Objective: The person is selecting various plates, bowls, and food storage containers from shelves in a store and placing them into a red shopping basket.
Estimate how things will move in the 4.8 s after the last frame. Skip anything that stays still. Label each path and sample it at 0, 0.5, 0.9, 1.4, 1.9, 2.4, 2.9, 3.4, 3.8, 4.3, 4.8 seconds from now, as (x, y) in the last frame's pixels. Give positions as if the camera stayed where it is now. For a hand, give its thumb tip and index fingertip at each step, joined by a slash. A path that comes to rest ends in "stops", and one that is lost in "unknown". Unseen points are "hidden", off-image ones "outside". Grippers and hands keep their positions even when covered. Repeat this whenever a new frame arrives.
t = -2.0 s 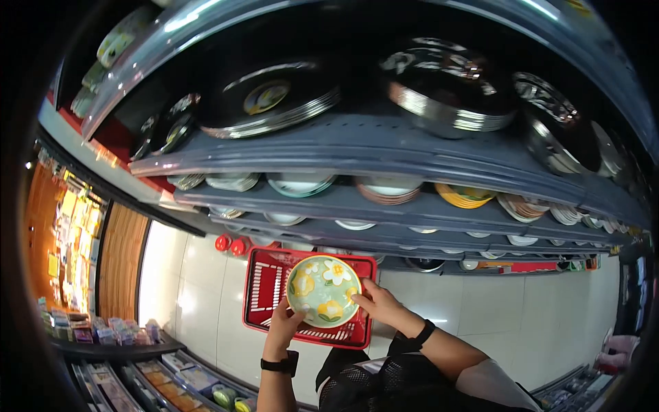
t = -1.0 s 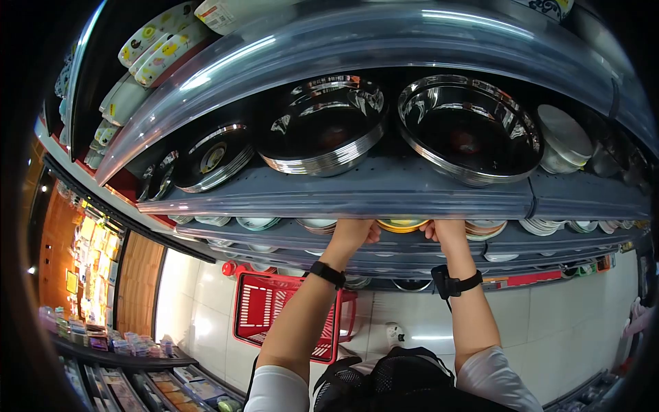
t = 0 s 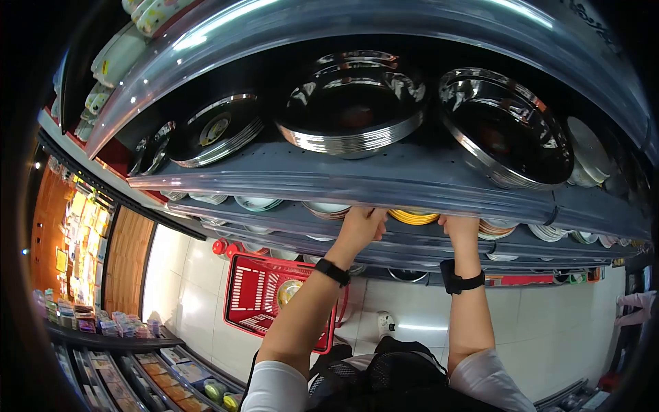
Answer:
green plate with yellow and white flowers: (291, 295) (291, 295) (300, 298) (288, 295) (275, 301) (395, 243) (423, 214) (419, 215) (416, 207) hidden hidden
left hand: (379, 209)/(379, 222) (273, 289)/(274, 292) (288, 292)/(279, 291) (275, 293)/(271, 292) (257, 308)/(260, 303) (354, 248)/(358, 244) (396, 198)/(397, 204) (390, 193)/(394, 203) (383, 221)/(384, 232) (262, 370)/(263, 369) outside
right hand: (448, 200)/(444, 207) (357, 291)/(358, 279) (319, 324)/(320, 317) (305, 317)/(306, 311) (292, 308)/(299, 290) (431, 251)/(426, 235) (454, 196)/(450, 202) (452, 197)/(447, 207) (450, 200)/(444, 207) (359, 289)/(356, 273) (269, 349)/(264, 335)

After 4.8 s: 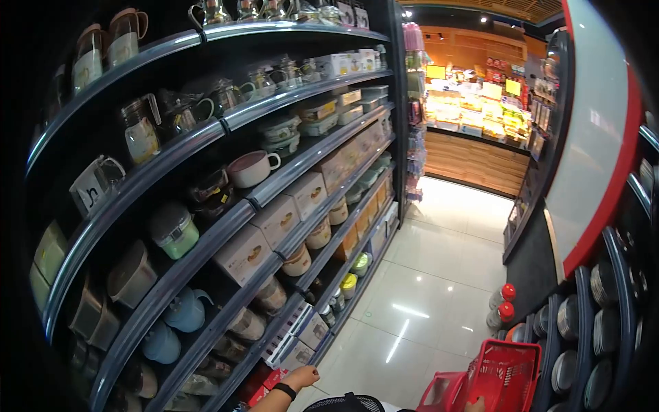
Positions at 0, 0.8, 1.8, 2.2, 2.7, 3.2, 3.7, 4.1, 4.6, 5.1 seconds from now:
left hand: (319, 374)/(317, 371) (384, 264)/(380, 265) (345, 220)/(344, 221) (339, 163)/(336, 163) (324, 116)/(320, 122) (315, 107)/(314, 119) (312, 102)/(309, 108) (307, 108)/(308, 113) (311, 117)/(303, 121) (258, 153)/(246, 162)
right hand: (467, 400)/(479, 394) (479, 266)/(480, 261) (368, 212)/(368, 214) (359, 150)/(355, 148) (354, 113)/(346, 110) (341, 107)/(338, 98) (338, 108)/(334, 97) (336, 109)/(333, 98) (338, 115)/(331, 106) (301, 141)/(292, 142)

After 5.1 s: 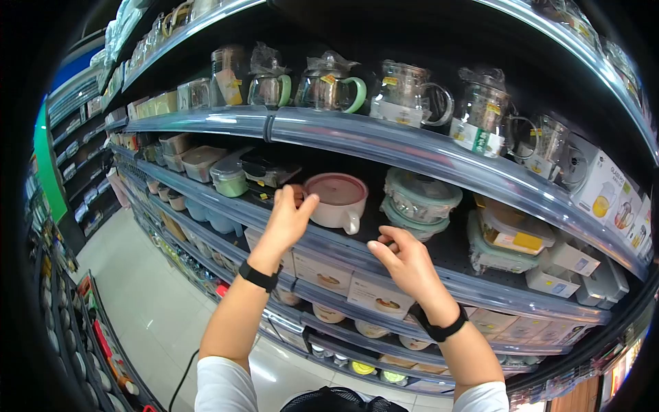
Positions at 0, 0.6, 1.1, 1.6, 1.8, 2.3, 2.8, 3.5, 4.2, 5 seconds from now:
white soup mug with pink-rimmed lid: (335, 201) (336, 196) (314, 205) (217, 367) outside outside outside outside stops
left hand: (315, 193)/(304, 188) (313, 191)/(308, 184) (281, 219)/(271, 201) (207, 384)/(207, 373) outside outside outside outside (129, 380)/(131, 378) (180, 190)/(192, 184)
right hand: (372, 243)/(382, 229) (344, 213)/(345, 219) (334, 254)/(340, 255) (259, 385)/(260, 380) outside outside outside outside (167, 332)/(168, 327) (246, 190)/(256, 181)

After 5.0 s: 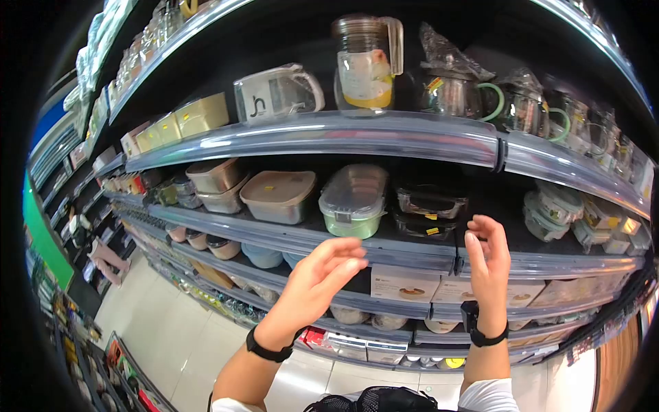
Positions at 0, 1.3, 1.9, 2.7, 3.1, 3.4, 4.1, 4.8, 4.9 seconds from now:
square food container with black lid: (430, 199) (431, 201) (446, 207) outside outside outside outside outside outside
left hand: (351, 261)/(358, 242) (409, 178)/(393, 182) (430, 181)/(420, 182) outside outside unknown
right hand: (468, 234)/(473, 220) (462, 172)/(457, 187) (476, 186)/(468, 193) (282, 403)/(273, 392) outside outside outside outside outside

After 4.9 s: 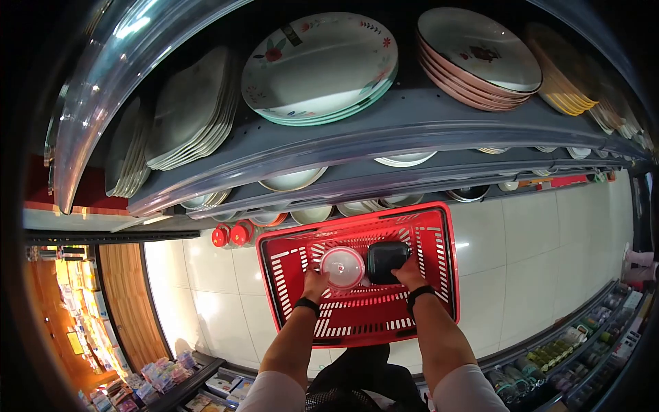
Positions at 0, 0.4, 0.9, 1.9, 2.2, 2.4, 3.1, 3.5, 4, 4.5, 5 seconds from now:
square food container with black lid: hidden hidden hidden hidden hidden hidden hidden hidden (397, 350) (385, 259) (386, 261)
left hand: (327, 270)/(315, 262) (328, 279)/(307, 265) (443, 355)/(447, 351) unknown
right hand: (391, 268)/(416, 247) (393, 275)/(411, 256) (467, 393)/(479, 377) unknown

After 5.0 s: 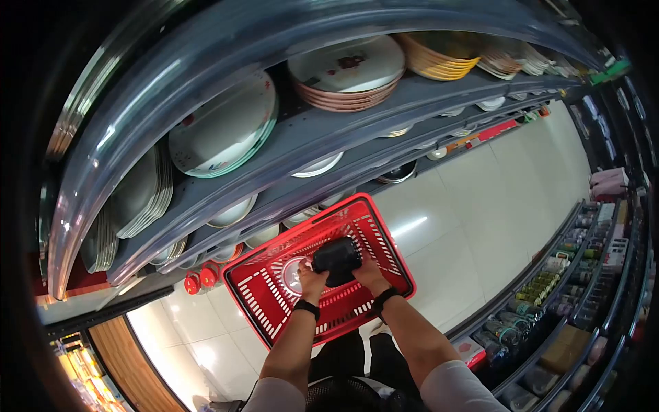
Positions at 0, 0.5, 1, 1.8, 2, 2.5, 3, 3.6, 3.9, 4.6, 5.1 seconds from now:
steel lunch box with beige lid: hidden hidden hidden hidden hidden outside (386, 376) (292, 282) (291, 276) (291, 290) hidden
left hand: (326, 269)/(304, 257) (400, 288)/(398, 271) outside unknown
right hand: (351, 267)/(360, 251) (484, 347)/(493, 330) unknown

